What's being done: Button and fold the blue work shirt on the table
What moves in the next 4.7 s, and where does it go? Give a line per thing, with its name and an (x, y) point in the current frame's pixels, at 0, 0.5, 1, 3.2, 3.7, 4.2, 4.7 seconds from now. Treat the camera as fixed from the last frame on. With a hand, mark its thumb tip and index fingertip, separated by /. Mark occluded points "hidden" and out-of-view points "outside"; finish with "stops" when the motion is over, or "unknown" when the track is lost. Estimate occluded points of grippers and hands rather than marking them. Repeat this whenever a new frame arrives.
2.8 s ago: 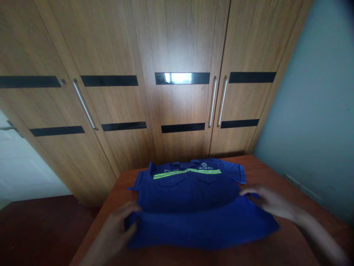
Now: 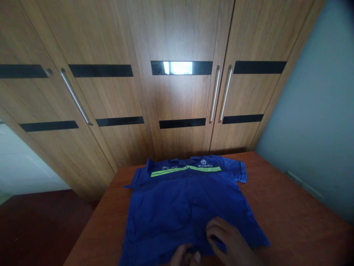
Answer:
right hand: (213, 239)/(207, 243) (209, 235)/(202, 234) (208, 231)/(203, 239) (207, 227)/(200, 228) (202, 218)/(200, 220) (205, 218)/(197, 218) (230, 203)/(224, 198)

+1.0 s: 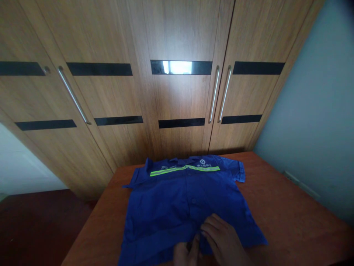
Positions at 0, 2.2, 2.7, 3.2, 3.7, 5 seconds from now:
left hand: (202, 232)/(201, 254) (198, 247)/(199, 232) (195, 228)/(198, 213) (190, 222)/(202, 218) (159, 227)/(170, 222) (186, 216)/(195, 218)
right hand: (207, 231)/(202, 238) (206, 227)/(199, 228) (201, 217)/(199, 219) (204, 218)/(196, 217) (229, 202)/(223, 198) (201, 216)/(194, 217)

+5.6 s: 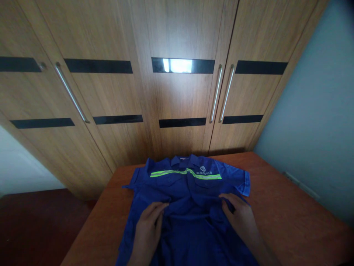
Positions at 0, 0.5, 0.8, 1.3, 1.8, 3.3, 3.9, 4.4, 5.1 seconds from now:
left hand: (162, 211)/(169, 204) (186, 205)/(191, 194) (186, 198)/(190, 192) (184, 197)/(191, 197) (185, 197)/(193, 195) (178, 205)/(183, 202) (178, 204)/(185, 201) (157, 193)/(160, 188) unknown
right hand: (224, 201)/(219, 197) (195, 199)/(192, 195) (195, 197)/(193, 199) (194, 198)/(192, 200) (195, 191)/(191, 192) (189, 206)/(184, 207) (189, 200)/(185, 202) (214, 176)/(211, 173) (233, 170)/(230, 165)

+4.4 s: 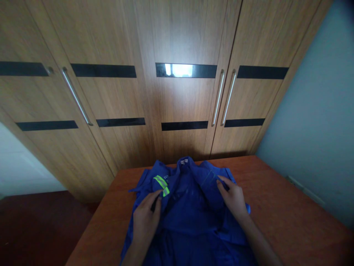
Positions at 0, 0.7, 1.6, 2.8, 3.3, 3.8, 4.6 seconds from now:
blue work shirt with reflective stripe and chest logos: (189, 213) (189, 213) (183, 213) hidden (129, 206) (121, 185) (119, 191)
blue work shirt with wide reflective stripe: hidden hidden hidden (134, 220) (134, 220) (182, 208) (196, 204)
right hand: (218, 181)/(214, 177) (237, 174)/(234, 169) (214, 178)/(210, 171) unknown

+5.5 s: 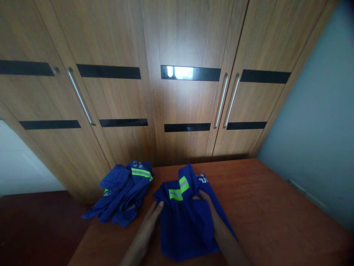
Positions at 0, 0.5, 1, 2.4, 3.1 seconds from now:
blue work shirt with wide reflective stripe: (189, 216) (203, 217) (203, 220) (200, 212) (202, 210)
left hand: (164, 204)/(164, 199) (146, 207)/(145, 195) (160, 224)/(171, 211) (174, 201)/(177, 192) (168, 187)/(170, 189)
right hand: (191, 194)/(188, 194) (267, 191)/(259, 190) (247, 219)/(237, 211) (226, 190)/(222, 180) (251, 172)/(251, 173)

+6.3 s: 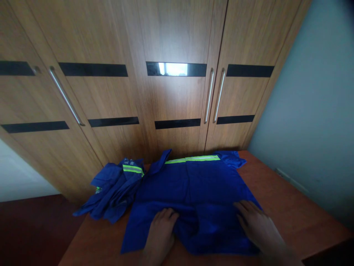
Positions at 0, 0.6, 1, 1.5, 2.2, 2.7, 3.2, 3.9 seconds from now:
left hand: (167, 231)/(180, 219) (165, 243)/(184, 222) (188, 242)/(190, 225) unknown
right hand: (240, 216)/(232, 210) (200, 246)/(192, 245) (201, 232)/(198, 235) (194, 233)/(194, 230) (198, 229)/(197, 238) (217, 213)/(220, 221) (224, 209)/(219, 199) (206, 221)/(200, 220)

